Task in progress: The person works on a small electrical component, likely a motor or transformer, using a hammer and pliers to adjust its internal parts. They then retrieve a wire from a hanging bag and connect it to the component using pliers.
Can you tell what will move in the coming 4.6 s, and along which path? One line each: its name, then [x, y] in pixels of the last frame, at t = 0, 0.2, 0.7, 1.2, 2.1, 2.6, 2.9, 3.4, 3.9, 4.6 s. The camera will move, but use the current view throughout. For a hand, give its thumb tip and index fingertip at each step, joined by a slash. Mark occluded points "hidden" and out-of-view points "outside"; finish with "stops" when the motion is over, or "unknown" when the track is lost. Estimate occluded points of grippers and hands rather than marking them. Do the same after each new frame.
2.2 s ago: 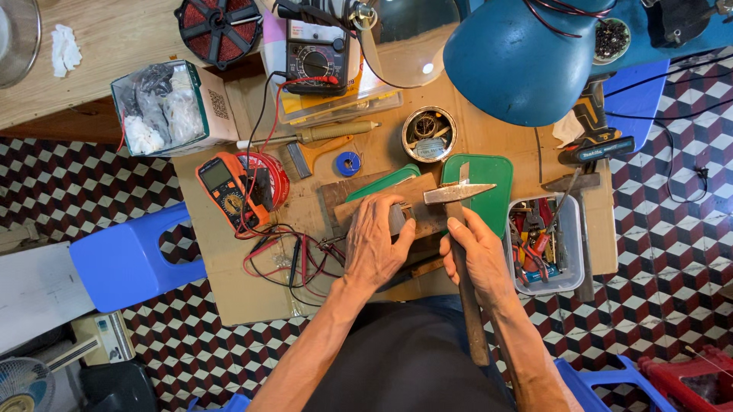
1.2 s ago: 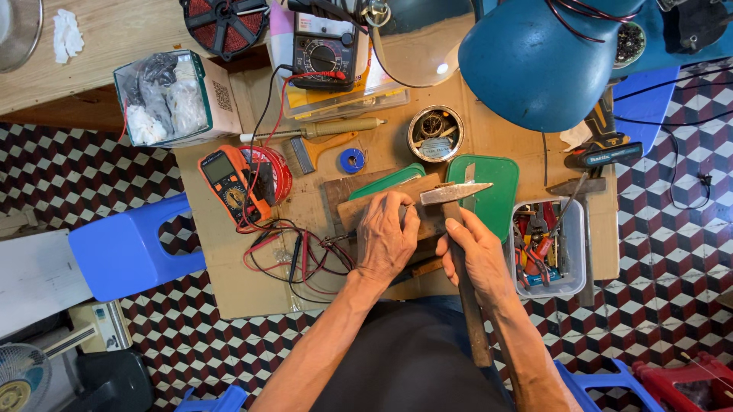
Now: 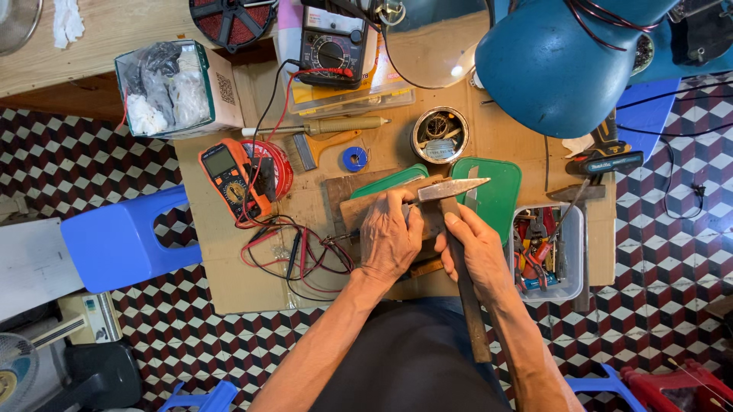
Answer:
hammer with wooden handle: [460, 259] [470, 255] [463, 257] [458, 256] [551, 273] [551, 295] stops
orange-handled knife: [417, 270] [417, 270] [417, 270] [417, 270] [417, 270] [417, 270] [417, 270] [405, 281] [412, 280] [412, 280]
left hand: [415, 209]/[407, 197] [417, 215]/[402, 188] [400, 240]/[397, 203] [400, 239]/[395, 201] [419, 235]/[414, 199] stops
right hand: [452, 217]/[438, 213] [462, 213]/[447, 210] [455, 217]/[442, 212] [447, 217]/[435, 210] [538, 275]/[558, 265] [436, 282]/[439, 277] [445, 251]/[453, 261] [427, 264]/[433, 263] [406, 287]/[403, 276] [445, 249]/[440, 260]

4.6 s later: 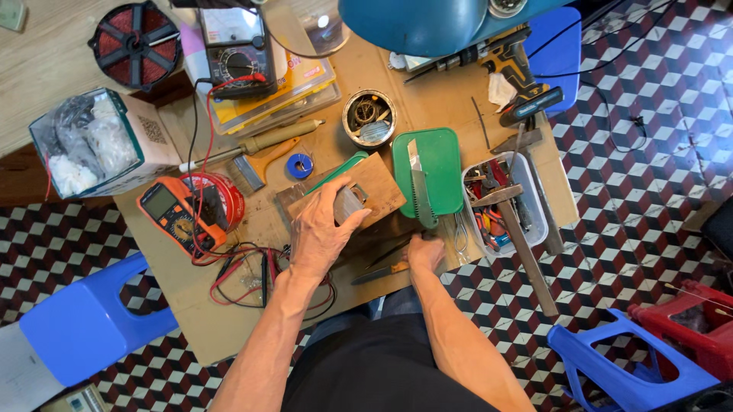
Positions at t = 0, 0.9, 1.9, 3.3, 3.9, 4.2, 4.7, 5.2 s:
thin metal file: [396, 248] [437, 239] [334, 182] [330, 187] [325, 191] [321, 193] [323, 193] [315, 193]
left hand: [365, 213]/[344, 179] [369, 208]/[343, 182] [343, 195]/[341, 173] [351, 155]/[342, 178] [343, 200]/[342, 171] stops
right hand: [415, 233]/[413, 245] [446, 228]/[445, 220] [359, 189]/[365, 182] [343, 226]/[360, 184] [343, 224]/[349, 178] [341, 228]/[345, 177] [342, 226]/[344, 170] [338, 225]/[338, 170]

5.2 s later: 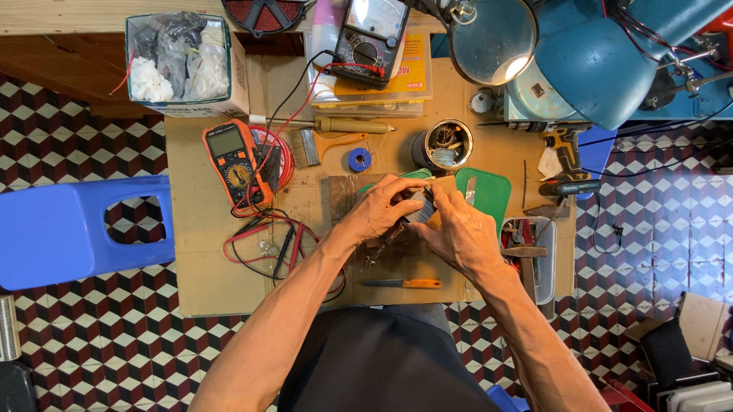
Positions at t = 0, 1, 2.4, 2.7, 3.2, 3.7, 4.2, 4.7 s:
small transformer with wire leads: [420, 207] [419, 206] [417, 206] [421, 206] [418, 206] [417, 210] [468, 192] [482, 173]
thin metal file: [428, 193] hidden hidden hidden [481, 233] [491, 234] [492, 187] [492, 187]
left hand: [420, 207]/[426, 183] [419, 206]/[424, 184] [420, 204]/[418, 187] [421, 207]/[413, 183] [432, 229]/[413, 186] [417, 223]/[406, 201] [470, 205]/[478, 165] [466, 213]/[440, 185]
right hand: [411, 228]/[432, 180] [413, 228]/[432, 184] [416, 226]/[429, 184] [427, 227]/[451, 181] [478, 251]/[483, 233] [485, 248]/[492, 236] [467, 188]/[460, 166] [507, 166]/[477, 145]

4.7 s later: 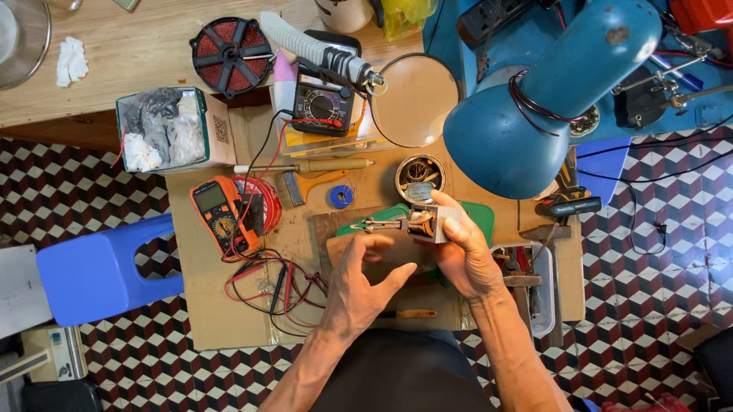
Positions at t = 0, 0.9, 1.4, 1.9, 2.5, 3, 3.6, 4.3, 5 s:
small transformer with wire leads: [433, 224] [426, 232] [430, 238] [433, 238] [426, 229] [442, 236] [460, 252] stops
left hand: [412, 271]/[387, 242] [422, 256]/[407, 205] [426, 257]/[412, 208] [431, 258]/[414, 209] [429, 250]/[409, 204] [442, 258]/[428, 214] [446, 239]/[452, 236] [446, 233]/[448, 243] [435, 235]/[445, 242]
right hand: [450, 221]/[432, 192] [450, 225]/[409, 203] [458, 230]/[410, 208] [462, 228]/[411, 209] [451, 226]/[410, 214] [468, 237]/[439, 226] [484, 244]/[461, 235] [480, 241]/[457, 234] [475, 243]/[459, 238]

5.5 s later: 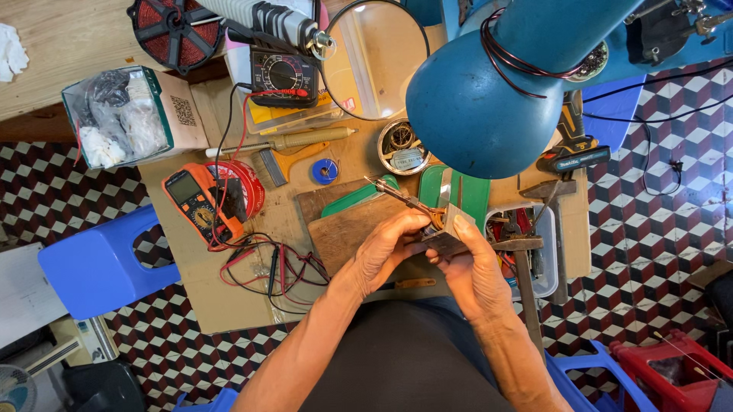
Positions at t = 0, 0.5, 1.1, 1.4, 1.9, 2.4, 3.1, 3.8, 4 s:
small transformer with wire leads: [448, 231] [443, 231] [447, 224] [450, 219] [442, 221] [439, 218] [402, 206] stops
left hand: [418, 218]/[431, 221] [420, 214]/[433, 218] [415, 213]/[433, 212] [415, 211]/[433, 209] [416, 206]/[435, 205] [427, 217]/[436, 208] [416, 220]/[384, 203] stops
right hand: [465, 223]/[448, 214] [463, 216]/[445, 210] [459, 215]/[443, 206] [460, 214]/[444, 198] [463, 204]/[444, 198] [458, 196]/[440, 199] [429, 215]/[434, 192] [405, 234]/[420, 197] [407, 232]/[421, 196]

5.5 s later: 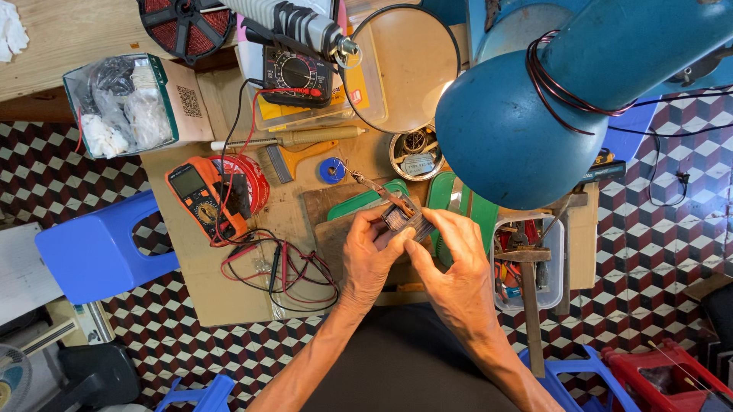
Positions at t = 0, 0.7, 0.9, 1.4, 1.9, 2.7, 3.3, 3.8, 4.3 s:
small transformer with wire leads: [405, 220] [391, 232] [386, 237] [377, 258] [380, 268] [387, 252] stops
left hand: [409, 234]/[394, 209] [370, 235]/[384, 226] [364, 244]/[378, 232] [355, 276]/[373, 254] [355, 302]/[366, 260] [358, 289]/[363, 266] [371, 287]/[381, 278] [384, 279]/[376, 260] [377, 270]/[395, 243]
right hand: [409, 246]/[425, 209] [462, 238]/[451, 219] [454, 253]/[445, 232] [436, 292]/[434, 263] [389, 334]/[424, 273] [384, 275]/[392, 246] [441, 296]/[468, 263] [443, 261]/[439, 248] [457, 261]/[450, 251]

